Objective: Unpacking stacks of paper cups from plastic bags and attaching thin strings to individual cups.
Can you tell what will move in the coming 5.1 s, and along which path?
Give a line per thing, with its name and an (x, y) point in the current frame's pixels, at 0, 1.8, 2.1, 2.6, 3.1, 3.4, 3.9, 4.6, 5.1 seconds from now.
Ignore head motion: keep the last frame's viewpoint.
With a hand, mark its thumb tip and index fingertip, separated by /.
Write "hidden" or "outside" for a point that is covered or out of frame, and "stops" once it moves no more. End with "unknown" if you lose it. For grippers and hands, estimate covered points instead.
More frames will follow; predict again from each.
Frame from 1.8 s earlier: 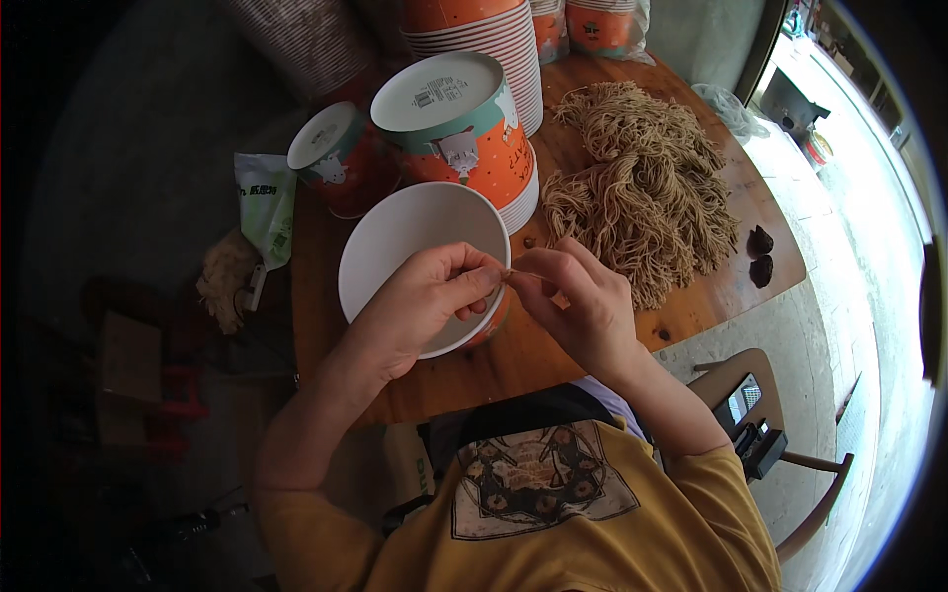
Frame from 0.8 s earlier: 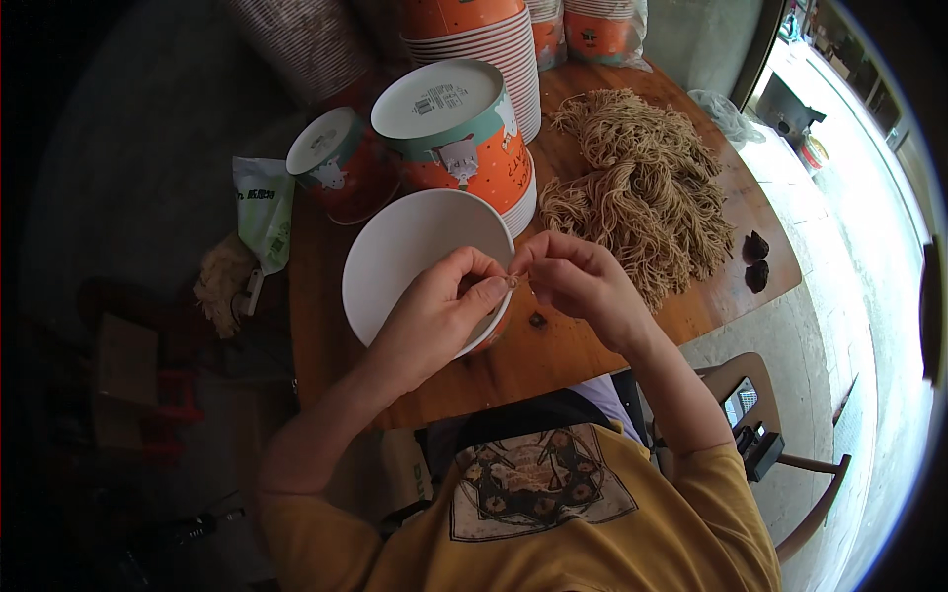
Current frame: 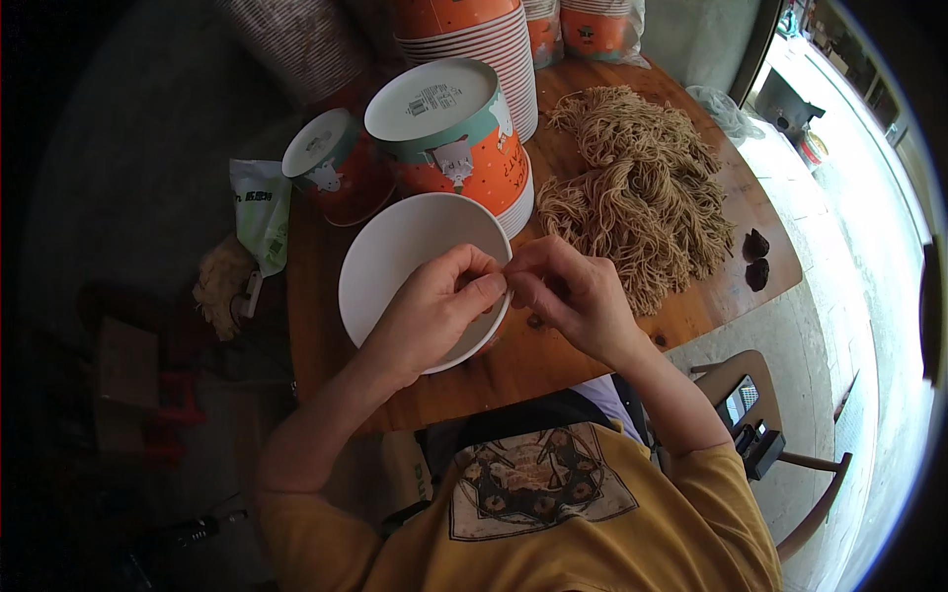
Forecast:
orange paper cup with white inside: (424, 278) (424, 278) (424, 278) (410, 273) (378, 276) (382, 275) (360, 275) (364, 288) (363, 292)
thin tan string: (505, 272) (508, 278) (508, 281) (515, 279) (446, 314) (403, 337) (389, 264) (384, 276) (418, 252)
left hand: (500, 278)/(501, 282) (498, 271)/(495, 272) (496, 277)/(488, 274) (472, 346)/(444, 333) (443, 351)/(431, 304) (403, 351)/(402, 330) (274, 277)/(284, 266) (339, 333)/(355, 280) (321, 338)/(340, 295)
right hand: (522, 273)/(518, 270) (519, 292)/(523, 270) (520, 292)/(529, 280) (554, 255)/(533, 241) (405, 343)/(390, 336) (444, 308)/(425, 313) (542, 251)/(504, 252) (463, 229)/(458, 241) (421, 274)/(424, 277)

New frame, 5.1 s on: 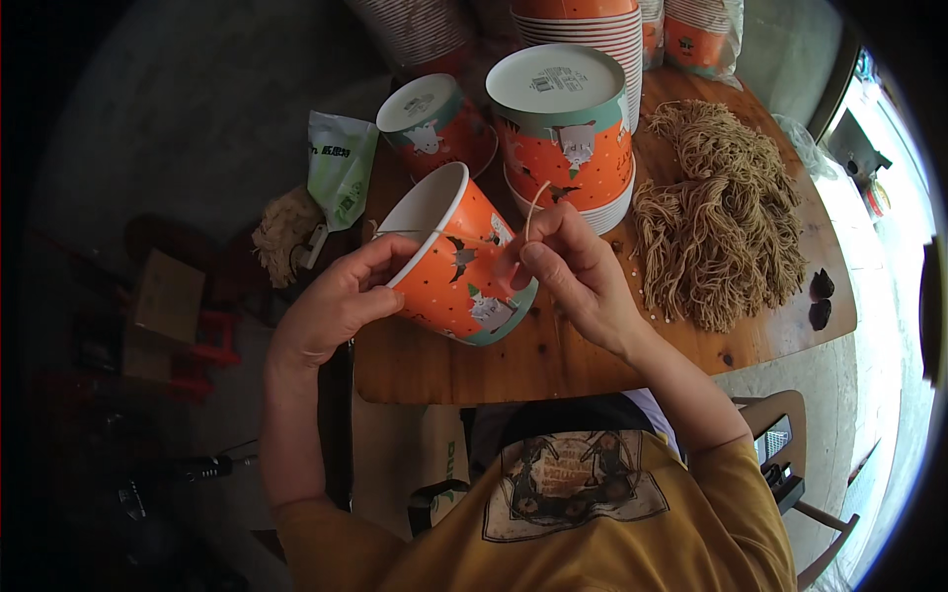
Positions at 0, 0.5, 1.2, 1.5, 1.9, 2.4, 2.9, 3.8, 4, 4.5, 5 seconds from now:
orange paper cup with white inside: (455, 258) (449, 270) (458, 270) (456, 273) (459, 274) (462, 273) (465, 272) (475, 283) (502, 281) stops
thin tan string: (529, 225) (505, 244) (503, 318) (514, 231) (526, 241) (535, 236) (535, 234) (559, 259) (569, 253) (445, 263) (564, 268)
left hand: (407, 296)/(433, 255) (413, 299)/(432, 245) (436, 331)/(468, 279) (441, 337)/(472, 287) (446, 336)/(478, 287) (451, 336)/(481, 286) (460, 339)/(490, 267) (530, 319)/(530, 318) (533, 311)/(532, 304) (563, 264)/(564, 257) (570, 279)/(582, 283)
right hand: (528, 248)/(530, 252) (512, 276)/(518, 273) (515, 352)/(513, 345) (520, 322)/(520, 309) (520, 318)/(533, 306) (524, 305)/(536, 295) (527, 308)/(543, 296) (556, 329)/(567, 317) (597, 325)/(595, 297) (571, 287)/(557, 274) (565, 243)/(563, 230)

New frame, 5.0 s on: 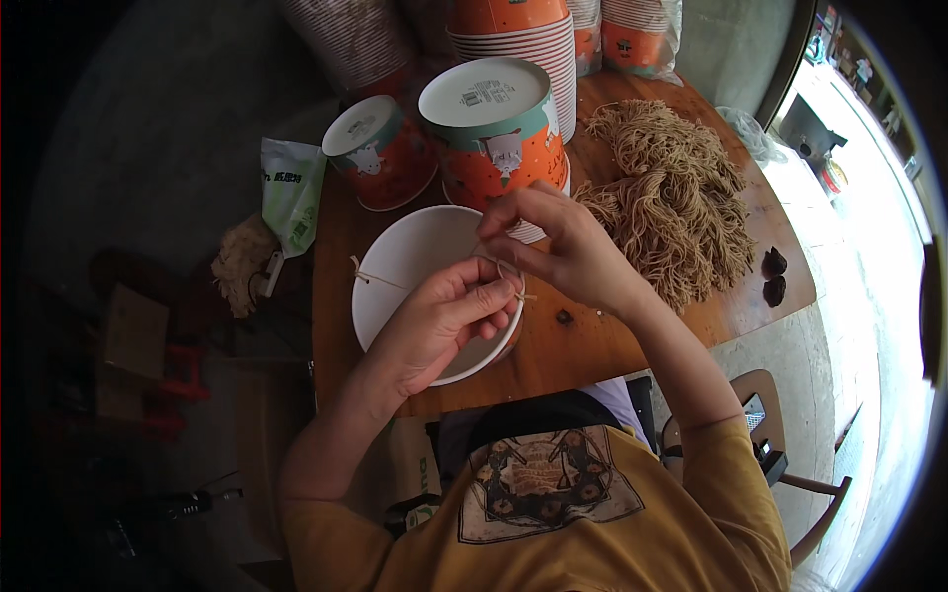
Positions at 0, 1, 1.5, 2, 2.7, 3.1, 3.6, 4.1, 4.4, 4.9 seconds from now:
thin tan string: (501, 272) (511, 266) (524, 265) (493, 237) (525, 255) (522, 260) (534, 290) (532, 291) (525, 291) (511, 287)
left hand: (507, 283)/(520, 286) (509, 272)/(518, 268) (506, 260)/(510, 261) (525, 258)/(530, 265) (524, 253)/(531, 260) (526, 269)/(533, 260) (528, 295)/(526, 269) (527, 297)/(518, 269) (518, 305)/(506, 273) (501, 301)/(498, 269)
right hand: (500, 249)/(497, 237) (531, 288)/(539, 273) (539, 265)/(534, 262) (503, 251)/(504, 242) (545, 279)/(561, 272) (540, 305)/(553, 295) (551, 284)/(538, 266) (554, 287)/(553, 279) (559, 275)/(551, 269) (521, 298)/(522, 280)

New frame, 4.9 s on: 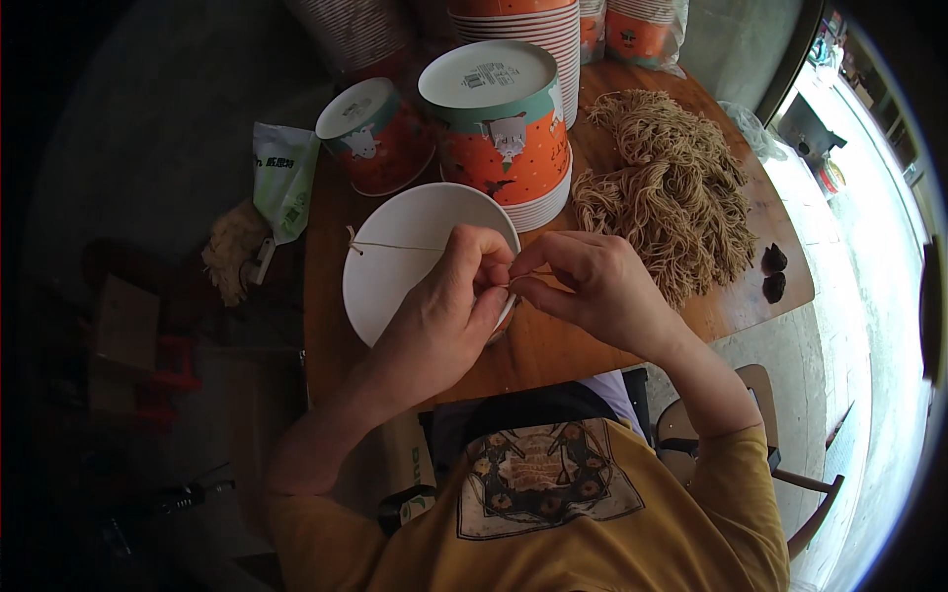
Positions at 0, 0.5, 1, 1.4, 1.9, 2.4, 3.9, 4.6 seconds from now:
left hand: (502, 291)/(499, 257) (484, 279)/(487, 248) (496, 288)/(491, 273) (497, 285)/(493, 275) (513, 284)/(504, 244) (516, 275)/(502, 235) (529, 284)/(514, 244) (513, 284)/(513, 272)
right hand: (523, 288)/(524, 269) (518, 290)/(521, 275) (519, 289)/(525, 275) (522, 289)/(527, 274) (536, 285)/(546, 276) (538, 279)/(545, 266) (539, 279)/(536, 274) (541, 270)/(536, 266)

